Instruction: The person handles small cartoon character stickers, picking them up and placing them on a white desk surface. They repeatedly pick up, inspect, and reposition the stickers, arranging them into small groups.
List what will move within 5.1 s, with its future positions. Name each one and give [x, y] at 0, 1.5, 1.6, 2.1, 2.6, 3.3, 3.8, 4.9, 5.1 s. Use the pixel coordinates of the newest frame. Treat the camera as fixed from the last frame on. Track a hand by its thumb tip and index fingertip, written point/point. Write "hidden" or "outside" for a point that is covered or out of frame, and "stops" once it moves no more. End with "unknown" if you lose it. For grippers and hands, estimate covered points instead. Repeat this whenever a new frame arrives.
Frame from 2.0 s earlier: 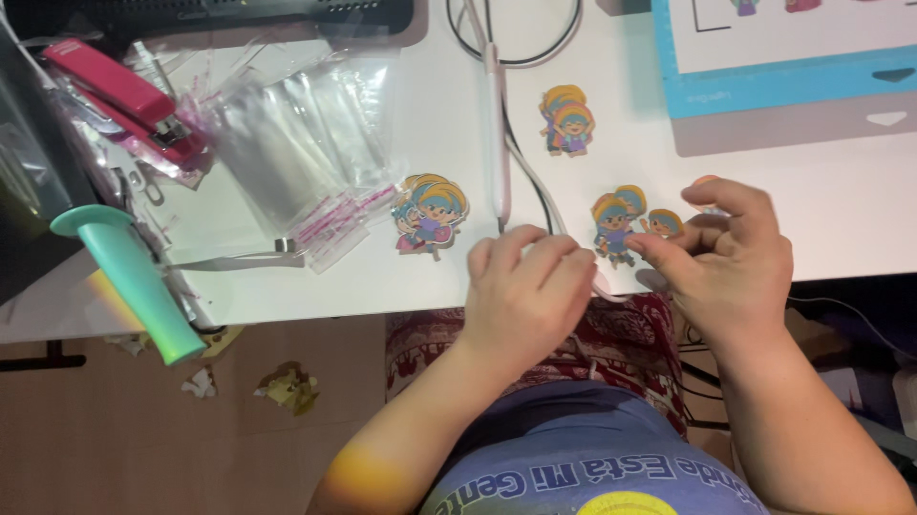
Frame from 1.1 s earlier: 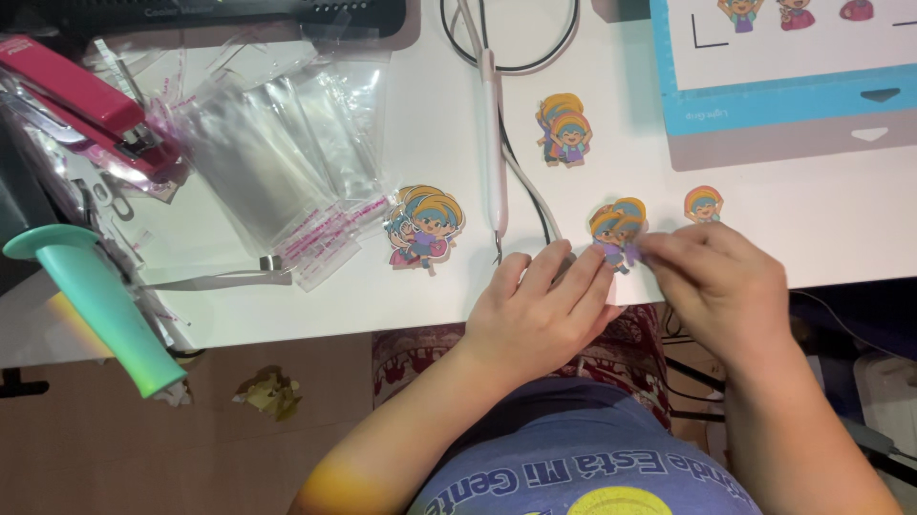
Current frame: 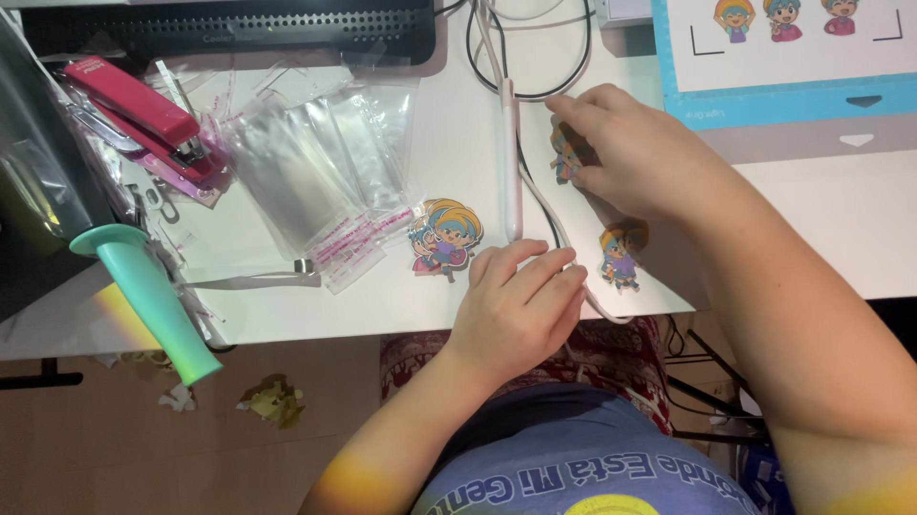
stack of cartoon stickers with cheering child in purple overalls: [569, 147] [566, 192] [566, 192] [568, 194] [564, 188] [552, 192] [542, 189] [556, 189] [559, 189]
left hand: [579, 281]/[579, 273] [565, 200]/[572, 181] [559, 199]/[565, 173] [559, 210]/[569, 164] [553, 205]/[554, 166] [545, 200]/[535, 165] [555, 205]/[537, 164] [537, 191]/[546, 165] [570, 212]/[558, 163]
right hand: [584, 173]/[552, 102] [579, 188]/[593, 139] [586, 183]/[601, 135] [580, 193]/[598, 133] [572, 212]/[586, 149] [599, 200]/[616, 186] [563, 221]/[562, 175] [598, 214]/[604, 209] [583, 227]/[591, 228]

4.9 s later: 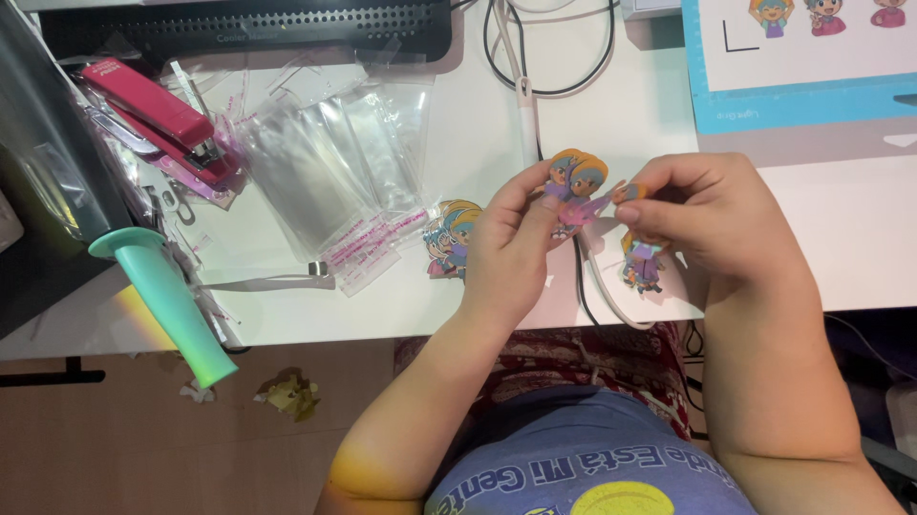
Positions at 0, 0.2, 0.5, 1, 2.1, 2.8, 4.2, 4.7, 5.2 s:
stack of cartoon stickers with cheering child in purple overalls: [577, 189] [580, 189] [579, 192] [594, 198] [614, 173] [588, 173] stops
cartoon sticker of child with raised arms: [740, 232] [740, 232] [740, 232] [740, 232] [740, 232] [740, 232] [653, 329] [645, 338] [655, 339]
left hand: [557, 191]/[566, 163] [591, 213]/[579, 161] [584, 215]/[569, 165] [591, 223]/[584, 167] [502, 221]/[505, 193] [472, 260]/[475, 219] [627, 319]/[624, 296] [644, 330]/[648, 305] [654, 335]/[655, 307]
right hand: [620, 214]/[626, 209] [604, 228]/[612, 229] [633, 183]/[666, 153] [650, 177]/[634, 162] [624, 169]/[623, 138] [784, 221]/[789, 194] [671, 318]/[686, 313] [653, 321]/[664, 314] [660, 328]/[656, 322]

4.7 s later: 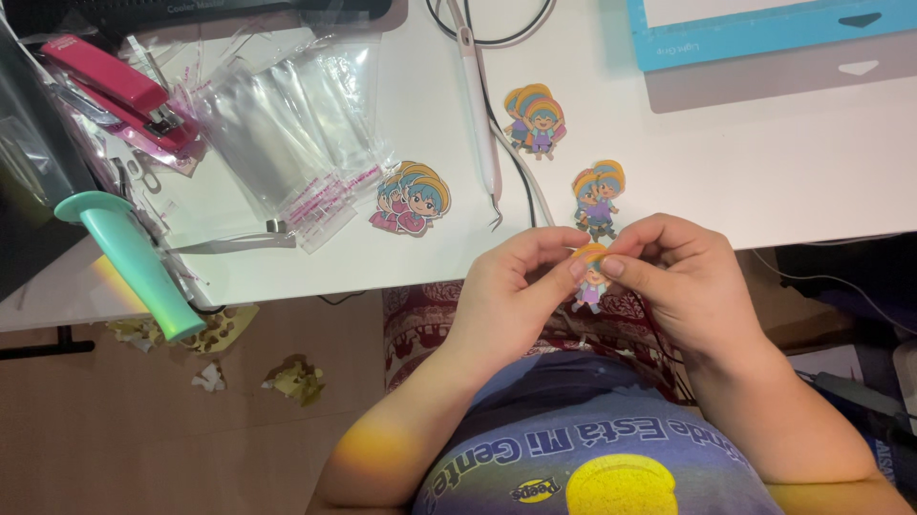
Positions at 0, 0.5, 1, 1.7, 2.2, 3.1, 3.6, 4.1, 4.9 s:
stack of cartoon girl stickers in pink and purple dresses: [410, 199] [410, 199] [410, 199] [410, 199] [410, 199] [413, 194] [408, 198] [387, 195] [421, 194]
small stack of cartoon stickers with purple shirts and dark shoes: [598, 197] [598, 197] [598, 197] [616, 206] [630, 193] [633, 201] [642, 190] stops
cartoon sticker of child with raised arms: [590, 276] [601, 276] [660, 154] hidden hidden hidden hidden hidden hidden
left hand: [583, 264]/[590, 242] [593, 269]/[597, 244] [606, 222]/[586, 167] [615, 215]/[595, 201] [636, 201]/[614, 186] [443, 208]/[397, 205] [387, 206]/[379, 221] [358, 203]/[371, 223] [426, 231]/[392, 209]
right hand: [602, 263]/[614, 255] [611, 269]/[608, 265] [662, 143]/[666, 138] [638, 188]/[624, 206] [649, 200]/[640, 189] [652, 208]/[644, 186] [651, 198]/[667, 169] [612, 207]/[614, 199] [583, 274]/[576, 251]

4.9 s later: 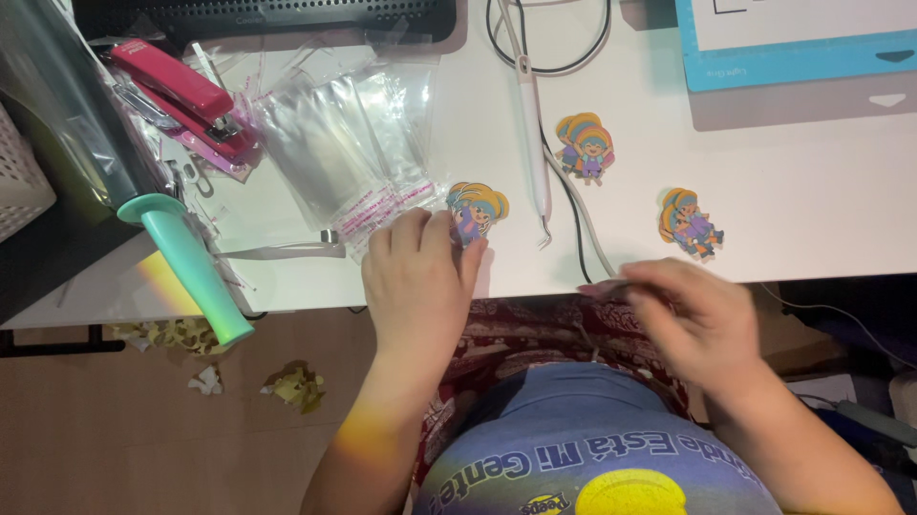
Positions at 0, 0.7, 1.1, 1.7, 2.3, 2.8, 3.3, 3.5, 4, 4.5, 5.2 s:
stack of cartoon girl stickers in pink and purple dresses: [474, 210] [489, 222] [436, 196] [480, 215] [423, 186] [449, 193] [483, 210] [486, 209] stops
blue-haired girl sticker with pink dress: [605, 288] [763, 218] [763, 214] stops
laughing girl sticker with pink dress: hidden hidden hidden [520, 218] [547, 224] [560, 123] [690, 203] [687, 207] [672, 224] [668, 216] [668, 216]
left hand: [477, 246]/[447, 224] [491, 234]/[465, 238] [441, 206]/[432, 193] [485, 227]/[488, 217] [419, 192]/[421, 185] [440, 201]/[441, 179] [481, 218]/[457, 177] [483, 216]/[465, 184] [474, 207]/[468, 191] [470, 207]/[472, 189] [483, 212]/[474, 195]
right hand: [633, 296]/[627, 273] [788, 214]/[770, 180] [767, 209]/[778, 178] [651, 249]/[646, 218] [594, 218]/[577, 237] [591, 120]/[598, 92] [729, 187]/[703, 181] [725, 191]/[695, 187] [687, 209]/[663, 195] [727, 223]/[710, 186] [714, 212]/[708, 187]

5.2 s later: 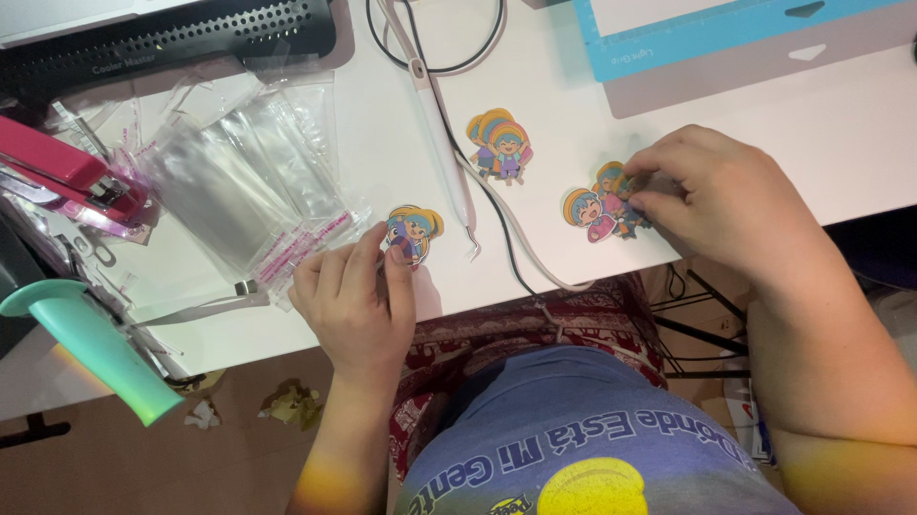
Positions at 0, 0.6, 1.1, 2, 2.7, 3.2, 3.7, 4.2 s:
small stack of cartoon stickers with purple shirts and dark shoes: [619, 199] [619, 199] [615, 200] [621, 219] [610, 212] [612, 211] [615, 203] [615, 203]
laughing girl sticker with pink dress: [589, 213] [589, 213] [592, 218] [585, 221] [549, 210] [556, 216] [545, 220] [523, 239]
left hand: [394, 246]/[383, 228] [391, 247]/[385, 232] [595, 225]/[570, 195] [595, 223]/[589, 212] [538, 206]/[550, 180] [570, 226]/[549, 179] [529, 225]/[522, 184] [520, 250]/[509, 213]
right hand: [639, 200]/[630, 173] [707, 179]/[700, 168] [624, 194]/[630, 178] [611, 216]/[625, 177] [614, 201]/[611, 166] [608, 211]/[609, 176] [588, 221]/[578, 194] [647, 203]/[653, 172]

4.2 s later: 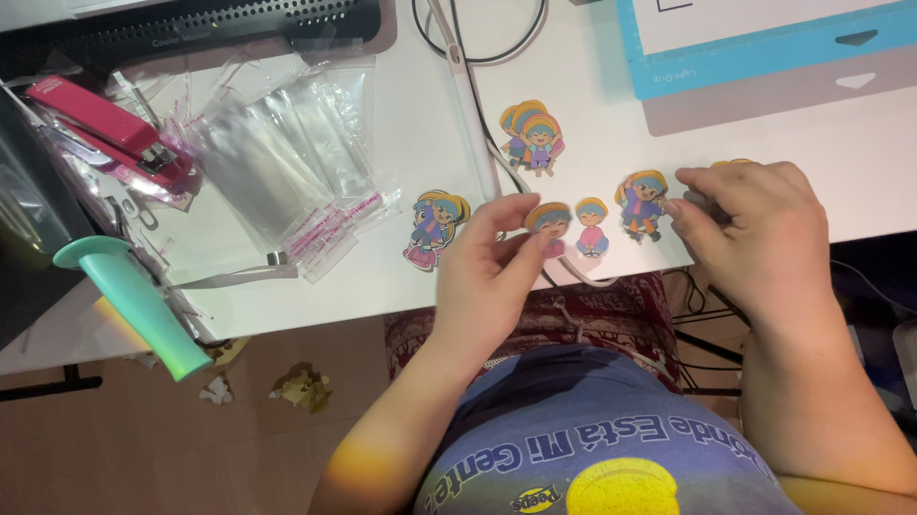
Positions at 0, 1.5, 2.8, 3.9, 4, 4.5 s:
stack of cartoon girl stickers in pink and purple dresses: [434, 229] [428, 220] [429, 237] [415, 240] [413, 242] [402, 225]
laughing girl sticker with pink dress: [549, 229] [442, 220] hidden hidden hidden hidden
left hand: [545, 239]/[537, 203] [418, 224]/[416, 219] [411, 231]/[413, 222] [354, 232]/[355, 226] [348, 236]/[352, 237] [345, 240]/[340, 229]
right hand: [676, 204]/[684, 173] [551, 144]/[528, 111] [513, 215]/[506, 194] [447, 258]/[430, 212] [437, 251]/[429, 213] [459, 219]/[449, 212]

